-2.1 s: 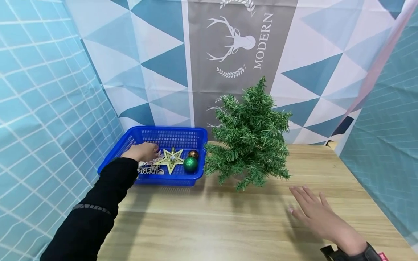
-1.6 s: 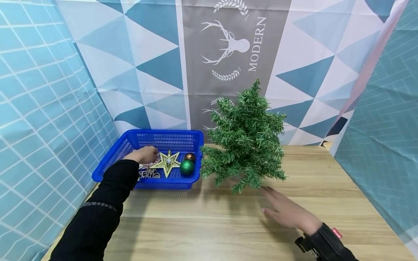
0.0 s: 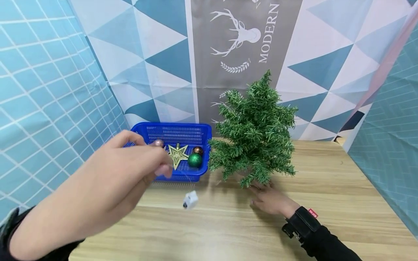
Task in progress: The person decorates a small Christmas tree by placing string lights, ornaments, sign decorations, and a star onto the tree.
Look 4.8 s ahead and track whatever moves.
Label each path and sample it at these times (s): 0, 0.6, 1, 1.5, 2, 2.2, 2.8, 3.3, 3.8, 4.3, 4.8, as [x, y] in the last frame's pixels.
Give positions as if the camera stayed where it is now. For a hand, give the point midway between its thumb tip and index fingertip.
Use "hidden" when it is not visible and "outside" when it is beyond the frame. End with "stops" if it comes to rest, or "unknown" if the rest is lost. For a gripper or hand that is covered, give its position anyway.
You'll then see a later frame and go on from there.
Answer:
wire string lights with white battery box: [190, 199] [226, 235] [245, 231] [242, 222] [258, 187] [261, 189] [299, 179] [260, 189] [273, 201] [244, 191] [215, 203]
left hand: [160, 173] [214, 222] [219, 215] [225, 201] outside outside [202, 211] [177, 184] [149, 163] [197, 177] [188, 160]
right hand: [246, 196] [228, 220] [231, 222] [237, 235] [274, 213] [289, 205] [298, 203] [358, 201] outside [287, 202] [253, 243]

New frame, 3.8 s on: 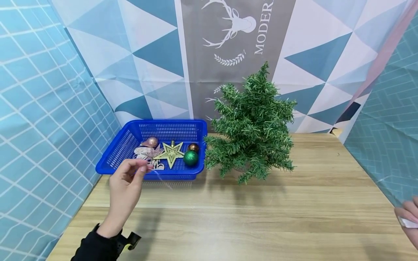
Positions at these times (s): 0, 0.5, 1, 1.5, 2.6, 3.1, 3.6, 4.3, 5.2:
wire string lights with white battery box: [274, 203] [244, 193] [214, 207] [254, 178] [260, 166] [262, 165] [276, 159] [285, 153] [293, 124]
left hand: [141, 166] [193, 180] [183, 161] [196, 163] [196, 148] [196, 146] [196, 146] [197, 141] [200, 135]
right hand: outside [288, 202] [254, 245] [306, 191] [313, 184] [326, 184] [333, 176] [350, 160] [318, 111]

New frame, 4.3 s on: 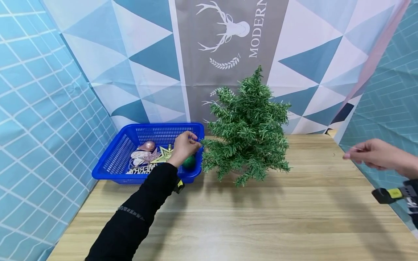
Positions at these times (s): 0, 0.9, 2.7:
wire string lights with white battery box: [281, 154] [288, 125] [240, 109]
left hand: [194, 144] [197, 137] [203, 110]
right hand: [345, 160] [312, 112] [269, 94]

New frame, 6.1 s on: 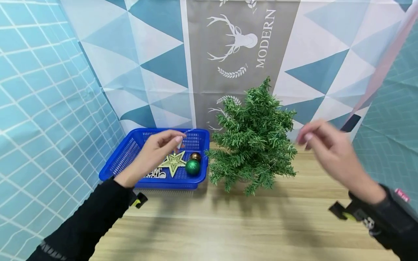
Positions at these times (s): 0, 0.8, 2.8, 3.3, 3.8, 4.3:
wire string lights with white battery box: [245, 138] [240, 194] [263, 194] [328, 169] [327, 134] [353, 74]
left hand: [180, 139] [238, 193] [233, 138] [231, 138] [232, 138] [211, 111]
right hand: [299, 134] [228, 184] unknown

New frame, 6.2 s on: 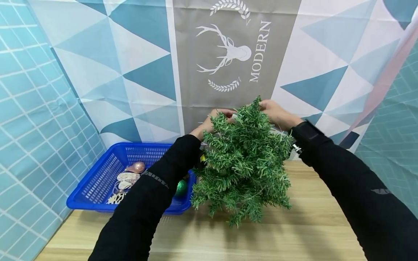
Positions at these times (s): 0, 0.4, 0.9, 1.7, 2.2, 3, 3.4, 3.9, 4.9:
wire string lights with white battery box: [235, 115] [229, 110] [217, 114] [205, 135] [209, 121] [223, 125] [227, 132] [236, 135] [236, 137]
left hand: [232, 116] [229, 111] [213, 115] [199, 134] [203, 123] [218, 132] [229, 138] [229, 133] [214, 248]
right hand: [251, 108] [248, 107] [250, 111] [243, 109] [241, 108] [240, 108] [239, 108] [240, 107] [255, 238]

